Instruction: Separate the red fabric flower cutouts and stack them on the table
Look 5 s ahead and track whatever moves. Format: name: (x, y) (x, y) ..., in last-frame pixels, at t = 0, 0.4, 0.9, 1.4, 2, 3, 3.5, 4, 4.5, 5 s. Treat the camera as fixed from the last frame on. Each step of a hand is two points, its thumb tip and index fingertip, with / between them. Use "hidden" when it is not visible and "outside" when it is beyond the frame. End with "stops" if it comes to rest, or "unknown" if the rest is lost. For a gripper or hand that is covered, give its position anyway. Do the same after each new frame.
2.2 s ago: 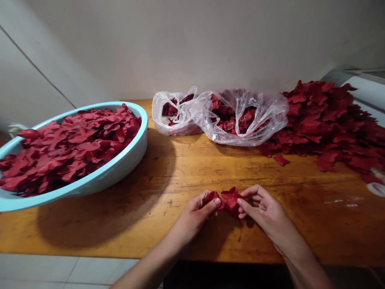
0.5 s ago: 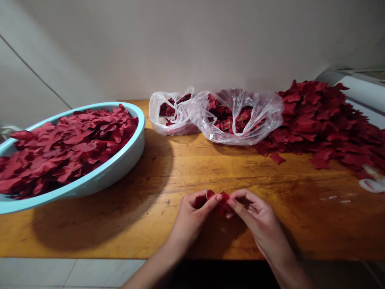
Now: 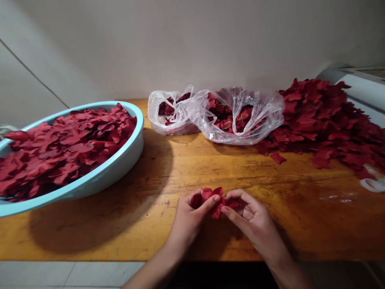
bunch of red fabric flower cutouts: (217, 201) (217, 204) (226, 201) (219, 200) (215, 188) (216, 186) (214, 187) (218, 189) (225, 190) (217, 186)
small stack of red fabric flower cutouts: hidden hidden hidden (184, 199) (182, 196) (164, 179) stops
left hand: (221, 196)/(215, 207) (220, 193)/(218, 216) (204, 193)/(206, 185) (190, 190)/(191, 184) (185, 196)/(190, 186) (216, 180)/(218, 177) (211, 176)/(211, 191) (218, 183)/(216, 181) (213, 180)/(196, 183) (217, 181)/(219, 184)
right hand: (221, 207)/(223, 203) (225, 197)/(226, 199) (237, 203)/(240, 206) (225, 200)/(225, 197) (220, 188)/(215, 187) (221, 186)/(218, 185) (218, 185)/(225, 193) (221, 184)/(229, 191) (220, 182)/(225, 178) (216, 183)/(220, 188)

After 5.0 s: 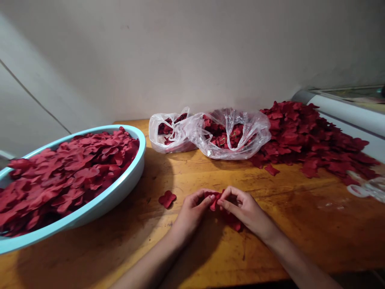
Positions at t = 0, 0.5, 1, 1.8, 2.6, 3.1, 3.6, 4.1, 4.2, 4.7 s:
left hand: (219, 197)/(220, 200) (220, 199)/(222, 201) (217, 195)/(208, 208) (215, 203)/(216, 185) (214, 194)/(204, 210) (221, 204)/(222, 191) (211, 192)/(210, 189) (208, 197)/(218, 201) (212, 200)/(221, 200) (210, 190)/(209, 197)
right hand: (218, 200)/(222, 204) (227, 189)/(226, 191) (234, 186)/(233, 184) (231, 192)/(235, 195) (229, 191)/(230, 193) (224, 198)/(232, 204) (230, 192)/(230, 193) (226, 198)/(235, 199) (224, 200)/(233, 201) (229, 194)/(229, 193)

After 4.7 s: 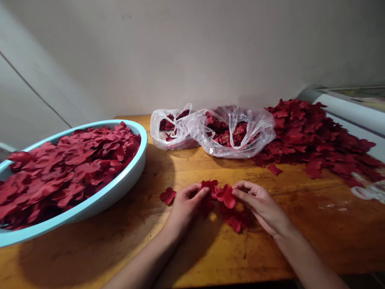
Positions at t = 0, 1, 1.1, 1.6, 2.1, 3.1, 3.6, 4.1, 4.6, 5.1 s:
left hand: (213, 189)/(212, 195) (216, 192)/(208, 196) (215, 192)/(209, 192) (208, 185)/(208, 186) (215, 192)/(217, 187) (219, 195)/(217, 206) (219, 193)/(208, 203) (208, 190)/(207, 184) (220, 193)/(216, 192) (216, 191)/(212, 199)
right hand: (232, 193)/(232, 192) (235, 188)/(243, 191) (235, 188)/(245, 189) (229, 192)/(231, 193) (233, 188)/(234, 191) (223, 196)/(227, 200) (230, 189)/(226, 191) (231, 190)/(230, 189) (218, 202)/(220, 203) (233, 186)/(231, 180)

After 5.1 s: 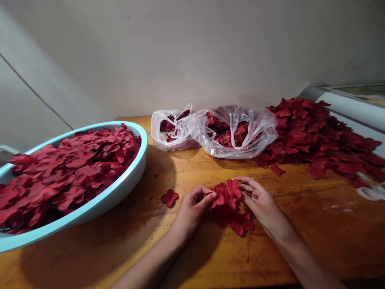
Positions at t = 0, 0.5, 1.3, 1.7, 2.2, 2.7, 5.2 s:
bunch of red fabric flower cutouts: (227, 200) (223, 203) (225, 204) (223, 206) (224, 208) (222, 204) hidden
left hand: (218, 193)/(214, 201) (213, 196)/(219, 199) (216, 193)/(213, 209) (203, 192)/(211, 187) (212, 192)/(218, 186) (220, 196)/(213, 213) (324, 72)/(336, 56)
right hand: (234, 188)/(233, 181) (228, 197)/(229, 188) (232, 192)/(234, 190) (241, 189)/(246, 192) (229, 198)/(228, 193) (223, 201)/(223, 199) unknown

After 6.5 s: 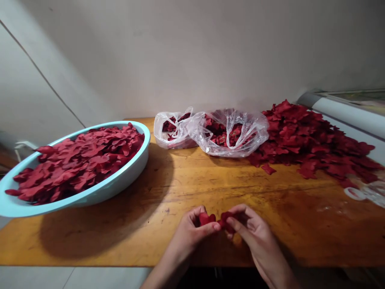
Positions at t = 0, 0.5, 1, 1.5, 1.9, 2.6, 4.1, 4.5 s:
small stack of red fabric flower cutouts: (218, 221) (227, 222) (229, 220) (223, 232) (234, 228) (238, 229) (218, 231) (237, 217)
left hand: (220, 224)/(203, 227) (228, 223)/(227, 223) (218, 219)/(211, 223) (226, 237)/(218, 243) (227, 241)/(213, 212) (227, 242)/(199, 237) (219, 216)/(213, 240) (208, 211)/(206, 230)
right hand: (229, 218)/(229, 216) (231, 225)/(232, 208) (235, 223)/(238, 211) (228, 239)/(232, 220) (238, 230)/(242, 219) (241, 233)/(245, 221) (224, 231)/(228, 231) (242, 220)/(251, 218)

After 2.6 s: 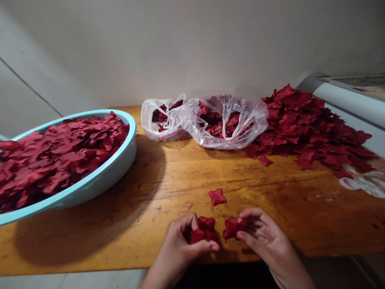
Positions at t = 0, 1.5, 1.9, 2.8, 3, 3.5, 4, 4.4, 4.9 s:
small stack of red fabric flower cutouts: (233, 227) (212, 232) (233, 216) (234, 217) (240, 222) (218, 231) (235, 228) (224, 247) (214, 244)
left hand: (222, 245)/(192, 239) (213, 217)/(207, 241) (202, 210)/(200, 229) (190, 215)/(189, 207) (182, 217)/(185, 203) (218, 234)/(209, 240) (202, 224)/(194, 216) (223, 255)/(219, 261) (225, 258)/(196, 250)
right hand: (236, 232)/(241, 218) (219, 233)/(223, 232) (238, 219)/(248, 217) (238, 219)/(247, 221) (242, 225)/(251, 222) (221, 239)/(224, 221) (237, 234)/(239, 224) (227, 257)/(229, 243) (226, 245)/(231, 234)

